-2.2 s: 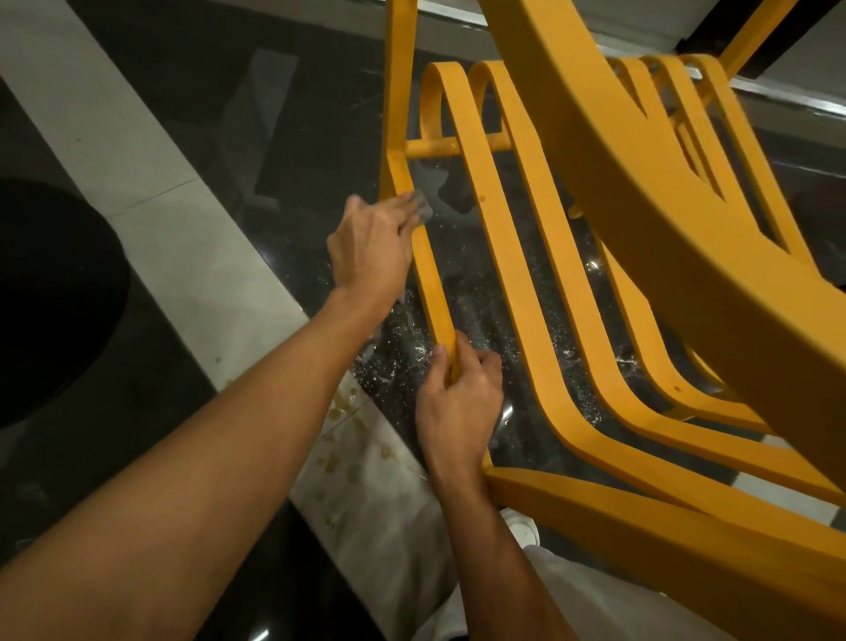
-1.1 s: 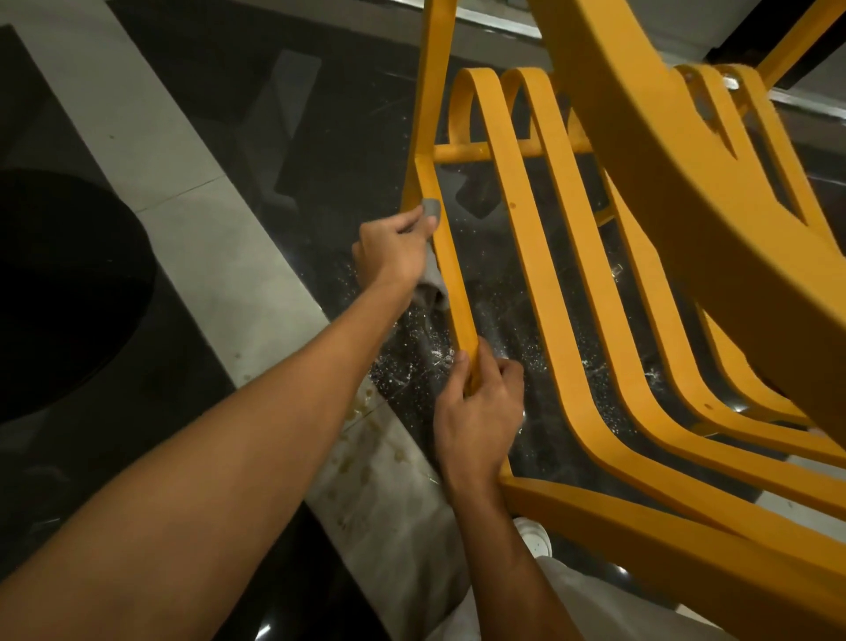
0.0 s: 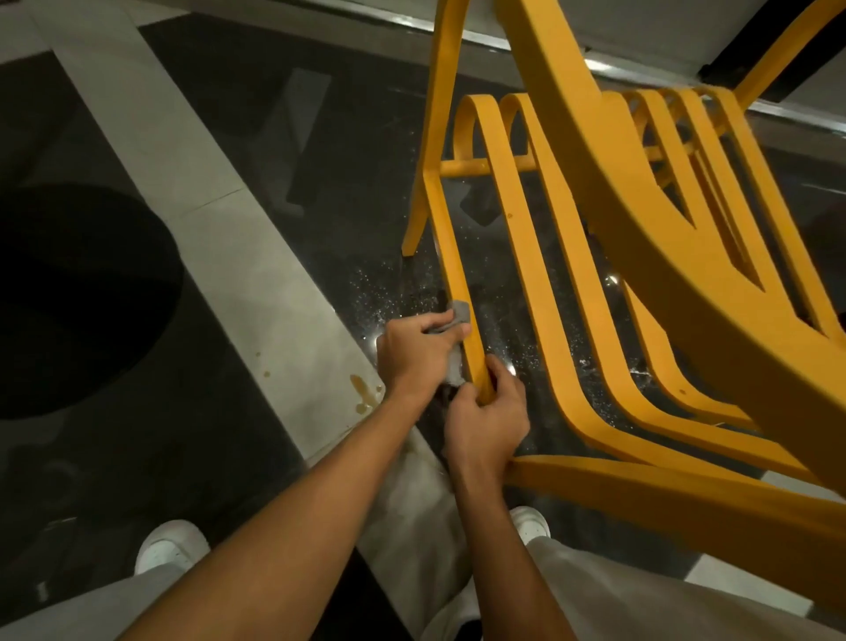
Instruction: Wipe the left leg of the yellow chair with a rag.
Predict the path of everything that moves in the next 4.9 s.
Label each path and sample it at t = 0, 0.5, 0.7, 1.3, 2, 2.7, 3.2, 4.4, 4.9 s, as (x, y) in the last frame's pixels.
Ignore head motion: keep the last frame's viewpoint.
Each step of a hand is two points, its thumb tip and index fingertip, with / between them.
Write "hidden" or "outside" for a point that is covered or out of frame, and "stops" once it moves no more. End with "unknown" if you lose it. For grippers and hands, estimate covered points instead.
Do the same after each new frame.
gray rag: (456, 341) (452, 342) (453, 330) (459, 361) (469, 420) (497, 443) (467, 418) (390, 418) (354, 386)
yellow slatted chair: (650, 330) (650, 330) (650, 330) (650, 330) (650, 330) (650, 330) (650, 330) (616, 245) (621, 190)
left hand: (468, 325)/(451, 312) (466, 325)/(449, 306) (467, 311)/(448, 297) (461, 345)/(455, 324) (473, 401)/(463, 378) (485, 447)/(504, 429) (473, 417)/(473, 392) (409, 355)/(403, 345) (360, 325)/(350, 303)
right hand: (473, 384)/(494, 351) (478, 373)/(497, 354) (480, 375)/(501, 357) (475, 386)/(502, 367) (453, 487)/(497, 427) (544, 520)/(535, 507) (551, 496)/(577, 516) (415, 365)/(429, 397) (400, 366)/(402, 327)

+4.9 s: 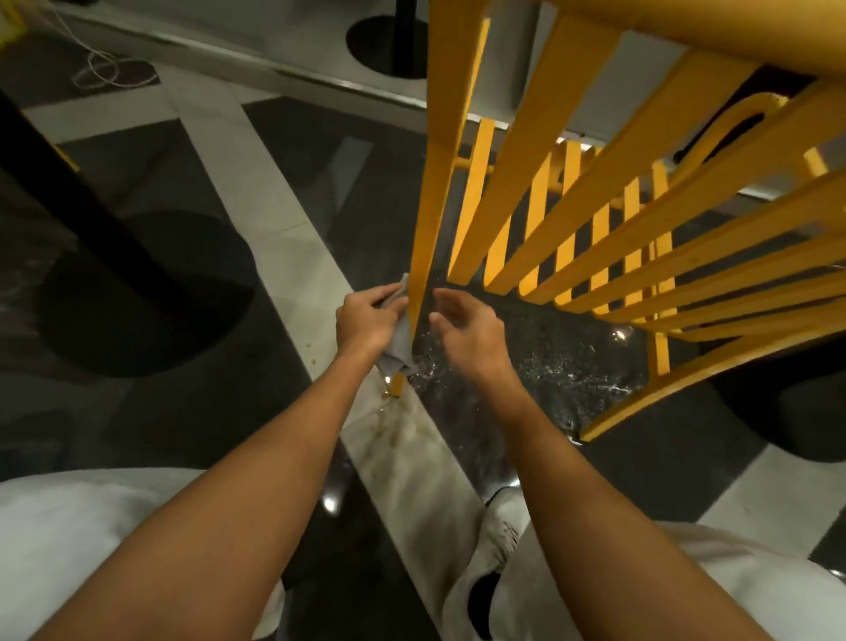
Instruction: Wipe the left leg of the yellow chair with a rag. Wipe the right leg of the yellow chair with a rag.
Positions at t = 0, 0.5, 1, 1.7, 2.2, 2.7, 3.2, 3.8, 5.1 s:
gray rag: (398, 337) (455, 325) (609, 362) (555, 334) (501, 289) (512, 269) (507, 268) (631, 330) (629, 392)
yellow slatted chair: (575, 225) (593, 234) (621, 237) (599, 221) (564, 202) (571, 199) (560, 186) (654, 220) (673, 210)
left hand: (407, 295)/(400, 284) (466, 288)/(439, 279) (632, 327)/(623, 304) (570, 303)/(558, 268) (502, 246)/(482, 225) (511, 211)/(498, 201) (505, 216)/(492, 207) (642, 279)/(632, 258) (629, 331)/(639, 302)
right hand: (432, 315)/(435, 294) (690, 351)/(687, 341) (759, 325)/(778, 326) (694, 311)/(717, 310) (621, 315)/(651, 305) (608, 313)/(651, 301) (569, 322)/(635, 290) (607, 389)/(616, 341) (662, 346)/(654, 335)

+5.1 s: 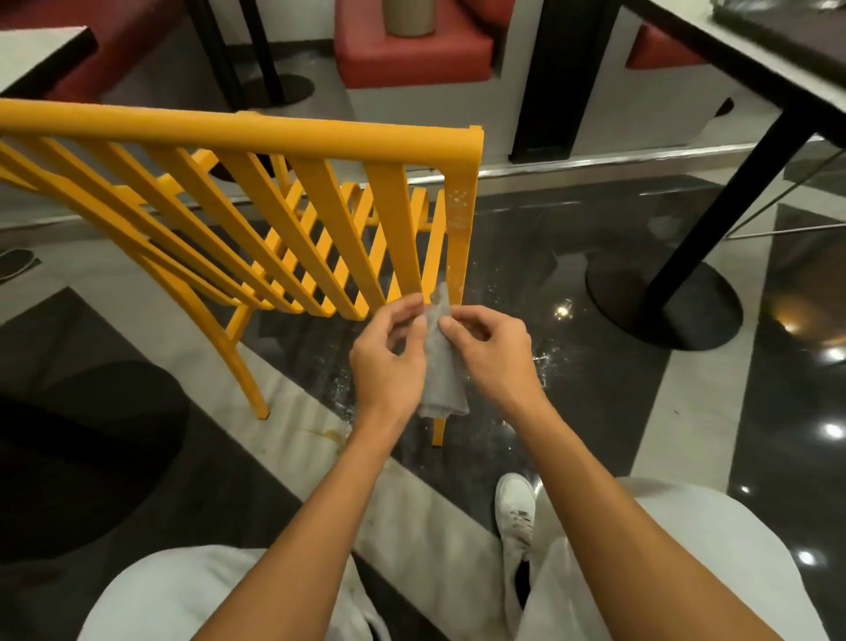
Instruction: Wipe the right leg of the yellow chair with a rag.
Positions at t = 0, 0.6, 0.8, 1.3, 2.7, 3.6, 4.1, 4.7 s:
gray rag: (440, 359) (454, 340) (470, 284) (450, 260) (463, 256) (445, 278) (471, 311) (450, 309)
left hand: (418, 318)/(417, 296) (439, 312)/(444, 290) (425, 268)/(433, 242) (409, 244)/(371, 216) (396, 254)/(370, 214) (395, 257)/(369, 217) (393, 264)/(372, 220) (396, 260)/(375, 225)
right hand: (446, 318)/(441, 313) (464, 310)/(468, 293) (493, 263)/(497, 237) (467, 225)/(476, 230) (475, 223)/(475, 225) (465, 236)/(474, 238) (492, 277)/(494, 264) (462, 272)/(468, 275)

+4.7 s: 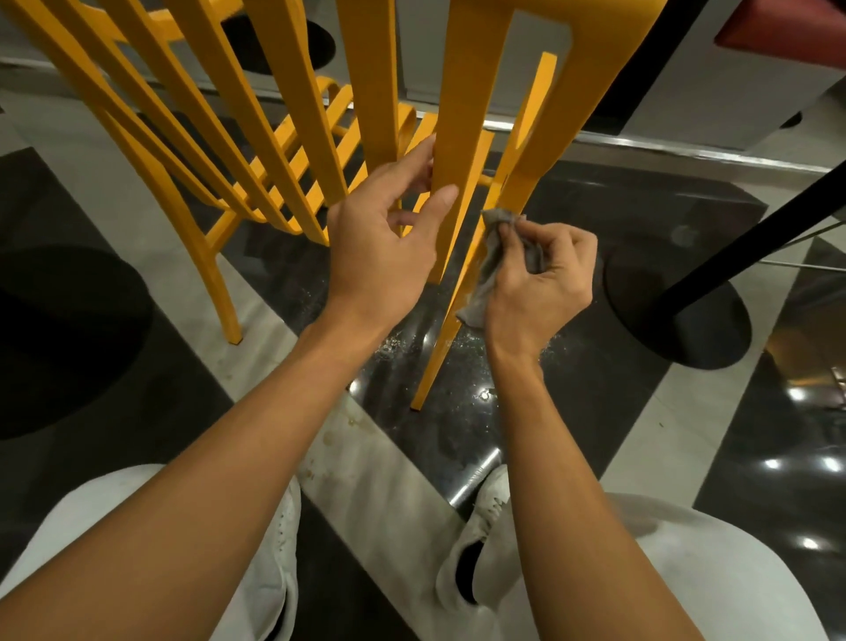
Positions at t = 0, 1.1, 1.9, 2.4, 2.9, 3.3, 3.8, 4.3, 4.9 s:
gray rag: (486, 267) (477, 277) (479, 289) (473, 302) (465, 324) (462, 333) (460, 337) (464, 327) (460, 336)
left hand: (442, 185)/(422, 133) (442, 209)/(430, 184) (442, 225)/(439, 187) (447, 220)/(450, 192) (446, 221)/(449, 194) (448, 222)/(451, 196) (453, 214)/(445, 194) (456, 233)/(448, 204) (439, 297)/(425, 260)
right hand: (512, 224)/(519, 230) (513, 244)/(508, 246) (503, 251)/(503, 248) (496, 266)/(494, 257) (480, 292)/(479, 287) (476, 300)/(474, 300) (471, 304)/(468, 305) (480, 290)/(477, 291) (475, 302)/(470, 301)

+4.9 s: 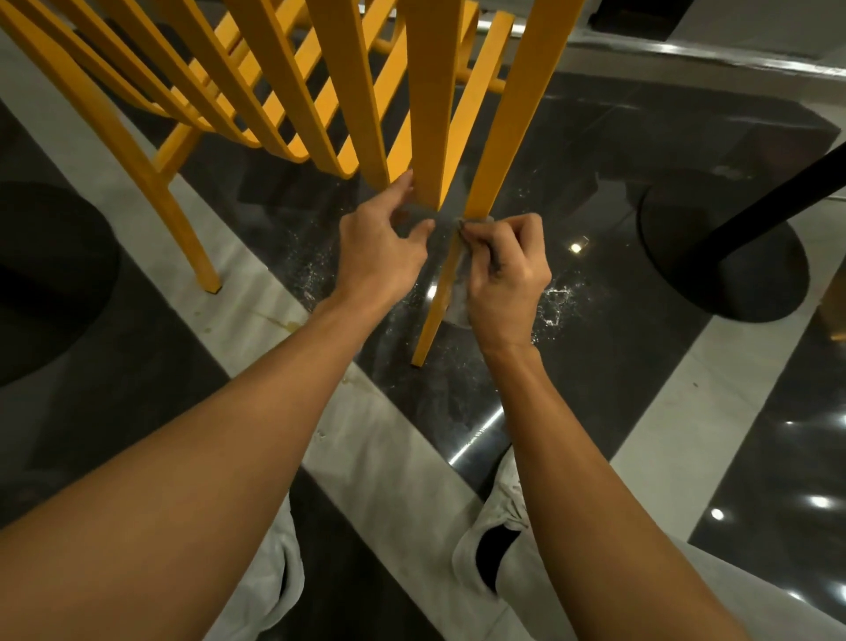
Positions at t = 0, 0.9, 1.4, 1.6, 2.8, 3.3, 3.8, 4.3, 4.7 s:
gray rag: (460, 278) (454, 294) (453, 308) (452, 313) (436, 337) (430, 331) (437, 301) (437, 317) (444, 321)
left hand: (433, 225)/(415, 175) (427, 239)/(406, 178) (423, 242)/(412, 178) (423, 243)/(416, 180) (425, 283)/(416, 253) (433, 312)/(422, 296) (447, 290)/(437, 279) (438, 294)/(432, 287) (451, 291)/(442, 292)
right hand: (480, 230)/(474, 230) (468, 251)/(463, 251) (459, 272)/(456, 273) (461, 272)/(458, 274) (453, 300)/(459, 305) (443, 321)/(437, 306) (480, 251)/(470, 247) stops

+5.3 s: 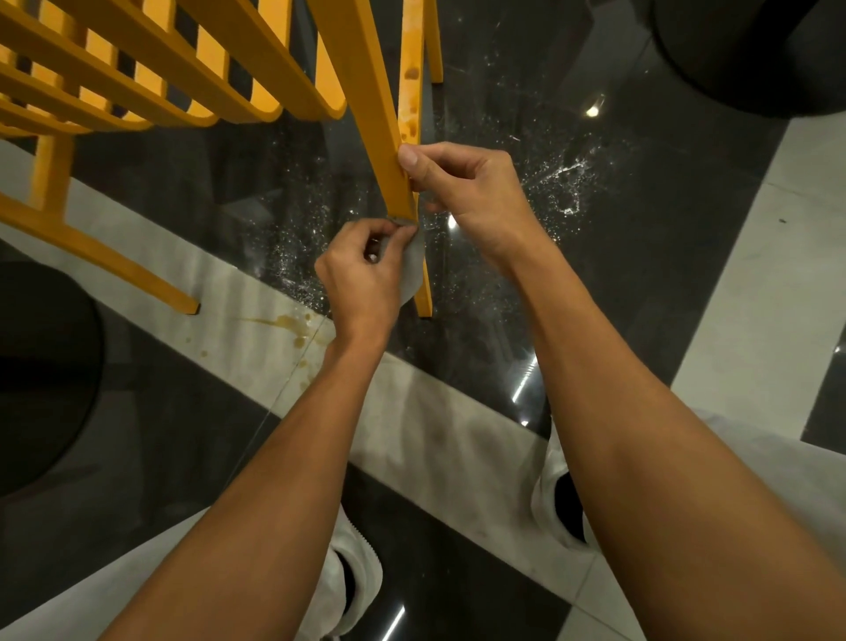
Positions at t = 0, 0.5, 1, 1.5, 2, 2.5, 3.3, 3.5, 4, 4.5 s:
gray rag: (410, 264) (409, 269) (408, 284) (416, 305) (414, 301) (413, 306) (410, 284) (416, 307) (405, 283) (415, 306)
left hand: (408, 228)/(400, 233) (406, 236)/(400, 239) (408, 254)/(401, 257) (419, 281)/(413, 290) (420, 273)/(411, 280) (420, 273)/(410, 282) (413, 251)/(403, 255) (423, 273)/(416, 278) (405, 239)/(397, 240) (414, 266)/(407, 268)
right hand: (413, 160)/(403, 160) (418, 190)/(417, 176) (413, 227)/(411, 192) (417, 223)/(414, 195) (415, 221)/(414, 193) (413, 221)/(413, 194) (413, 218)/(411, 192) (415, 217)/(414, 193) (421, 203)/(414, 191) (425, 209)/(416, 197)

